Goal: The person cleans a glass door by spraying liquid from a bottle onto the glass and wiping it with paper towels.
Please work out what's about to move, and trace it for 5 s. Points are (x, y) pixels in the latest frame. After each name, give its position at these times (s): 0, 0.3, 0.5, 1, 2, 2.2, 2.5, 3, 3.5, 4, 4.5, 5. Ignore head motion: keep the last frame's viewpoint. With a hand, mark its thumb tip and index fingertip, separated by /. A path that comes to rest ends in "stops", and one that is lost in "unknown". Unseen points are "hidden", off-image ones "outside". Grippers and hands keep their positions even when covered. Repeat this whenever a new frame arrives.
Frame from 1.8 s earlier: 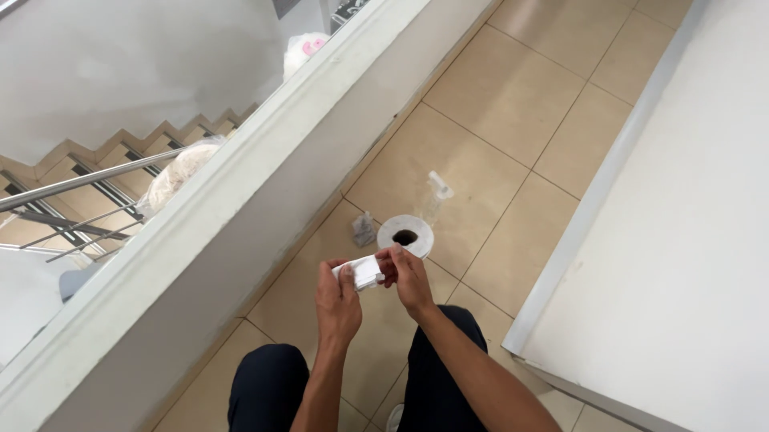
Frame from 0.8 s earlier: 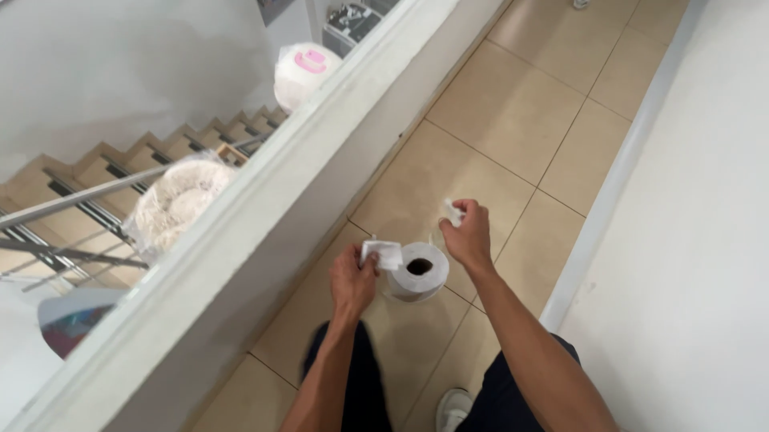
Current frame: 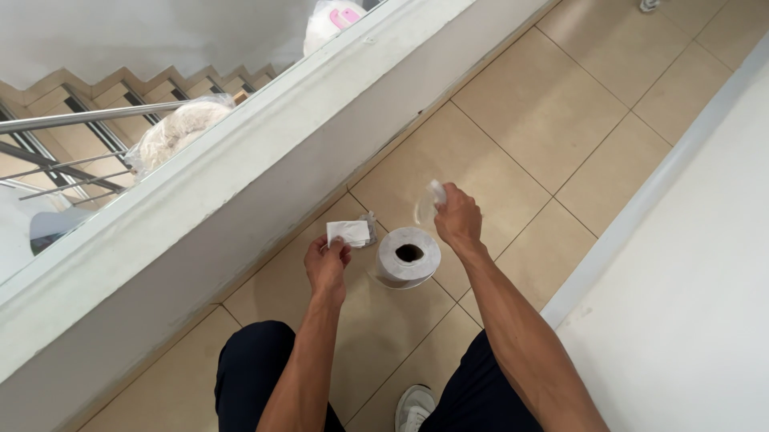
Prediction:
white paper towel roll: (408, 257) (408, 257) (408, 257) (408, 257) (376, 257) (368, 260) (336, 326) hidden hidden hidden hidden hidden
clear spray bottle: (429, 202) (390, 185) (380, 190) (383, 197) (434, 209) (455, 226) (500, 257) hidden hidden hidden hidden hidden
left hand: (339, 238)/(333, 236) (334, 239)/(329, 238) (335, 244)/(335, 244) (345, 237)/(327, 236) (390, 284)/(371, 270) (380, 294)/(356, 276) (373, 363)/(342, 320) unknown
right hand: (439, 205)/(441, 193) (409, 192)/(414, 177) (395, 195)/(398, 179) (396, 202)/(397, 184) (423, 221)/(445, 213) (446, 239)/(458, 234) (467, 266)/(485, 252) (668, 297)/(610, 276) unknown

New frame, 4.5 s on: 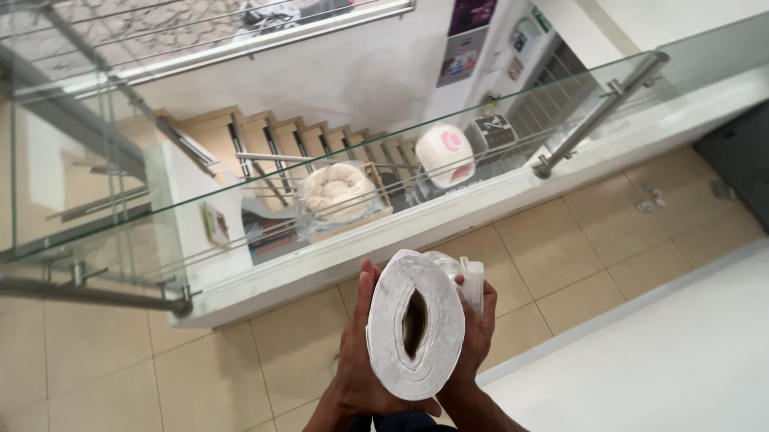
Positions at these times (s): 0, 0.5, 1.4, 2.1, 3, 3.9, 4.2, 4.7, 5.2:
white paper towel roll: (415, 324) (340, 327) outside outside outside outside outside outside outside
clear spray bottle: (464, 280) (390, 271) (174, 362) (4, 387) outside outside outside outside outside
left hand: (435, 420)/(357, 277) (382, 374)/(285, 302) outside outside outside outside outside outside outside
right hand: (456, 292)/(461, 285) (379, 280)/(384, 271) (156, 384)/(165, 360) outside/(16, 364) outside outside outside outside outside

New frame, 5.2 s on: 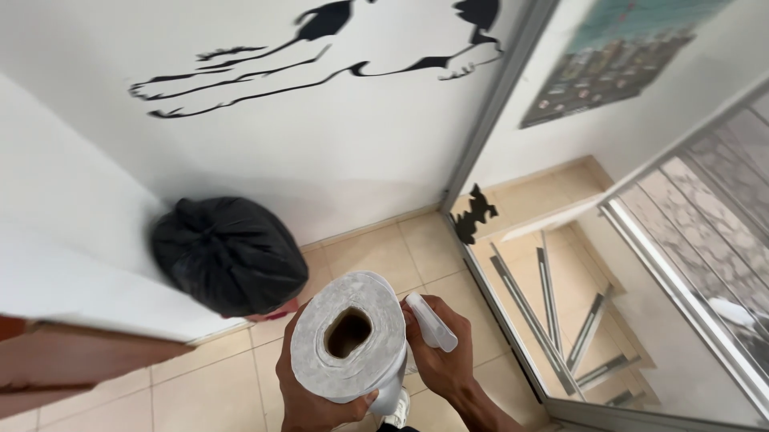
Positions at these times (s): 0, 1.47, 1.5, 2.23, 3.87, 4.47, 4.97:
white paper towel roll: (350, 337) (487, 297) (494, 295) (552, 261) hidden hidden (507, 158)
clear spray bottle: (428, 325) (566, 339) (575, 340) (714, 343) outside (708, 77) (625, 174)
left hand: (373, 392)/(311, 304) (481, 349)/(478, 256) (485, 347)/(486, 255) (524, 301)/(562, 218) unknown
right hand: (404, 314)/(401, 307) (549, 310)/(554, 310) (556, 310)/(562, 309) (739, 314)/(718, 325) outside (710, 33)/(710, 57) (634, 146)/(632, 159)

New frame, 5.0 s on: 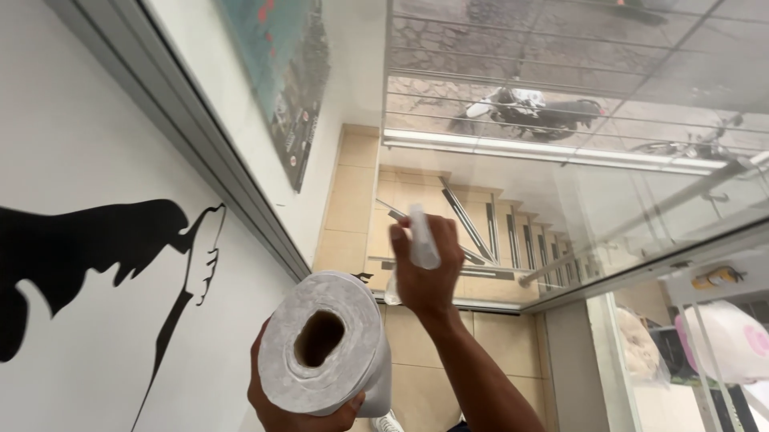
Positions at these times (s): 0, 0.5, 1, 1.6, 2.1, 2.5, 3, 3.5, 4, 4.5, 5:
white paper towel roll: (323, 343) (390, 322) (481, 313) (560, 323) (532, 332) (472, 357) (374, 387) (352, 395) (347, 414) (363, 418) (422, 415)
clear spray bottle: (417, 248) (514, 253) (559, 282) (671, 302) (604, 299) (528, 306) (414, 317) (441, 338) (409, 350) (420, 356) (511, 367)
left hand: (360, 394)/(278, 313) (421, 373)/(359, 285) (506, 361)/(449, 273) (581, 377)/(531, 281) (557, 387)/(500, 296) (505, 403)/(435, 321) outside/(332, 359) outside/(314, 367) outside/(312, 385) outside/(334, 387) outside/(395, 382)
right hand: (395, 225)/(402, 225) (504, 224)/(507, 230) (541, 259)/(545, 267) (673, 271)/(667, 283) (599, 274)/(598, 290) (514, 284)/(517, 303) (400, 303)/(412, 323) (432, 313)/(435, 327) (389, 336)/(394, 346) (406, 337)/(410, 347) (504, 341)/(507, 349)

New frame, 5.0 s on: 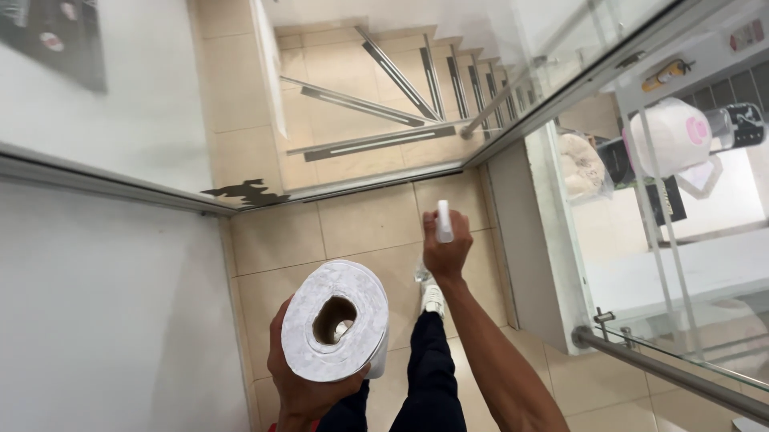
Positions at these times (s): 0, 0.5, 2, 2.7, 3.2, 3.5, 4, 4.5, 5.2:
white paper towel roll: (335, 322) (401, 278) (325, 258) (355, 248) (359, 244) (359, 247) (359, 254) (351, 259) (306, 265)
clear spray bottle: (439, 236) (512, 195) (359, 206) (427, 190) (427, 201) (428, 211) (405, 223) (390, 230) (342, 242)
left hand: (365, 362)/(296, 299) (428, 307)/(369, 255) (351, 281)/(292, 251) (376, 270)/(327, 237) (379, 266)/(334, 237) (378, 268)/(336, 239) (377, 273)/(334, 247) (370, 278)/(326, 254) (328, 277)/(279, 266)
right hand: (429, 211)/(434, 218) (495, 187)/(493, 193) (352, 217)/(366, 230) (436, 183)/(438, 192) (432, 193)/(434, 200) (434, 198)/(437, 204) (402, 212)/(407, 221) (388, 216)/(395, 227) (332, 236)/(344, 241)

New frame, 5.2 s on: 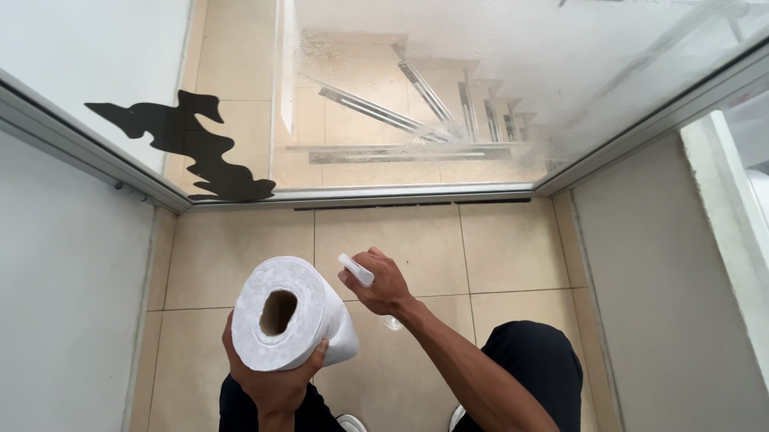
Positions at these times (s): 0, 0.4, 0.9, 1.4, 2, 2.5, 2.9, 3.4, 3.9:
white paper towel roll: (290, 314) (327, 306) (383, 297) (418, 288) (420, 295) (445, 299) (529, 335) hidden hidden
clear spray bottle: (364, 281) (425, 273) (501, 262) (522, 250) (487, 250) (499, 262) stops
left hand: (325, 342)/(242, 310) (357, 339)/(282, 296) (410, 334)/(342, 283) (443, 326)/(382, 270) (444, 333)/(386, 274) (478, 358)/(398, 270) outside/(427, 273) unknown
right hand: (342, 272)/(359, 282) (409, 250)/(416, 264) (492, 236)/(492, 246) (508, 230)/(508, 236) (471, 244)/(483, 232) (490, 274)/(513, 249) (647, 201)/(602, 187) unknown

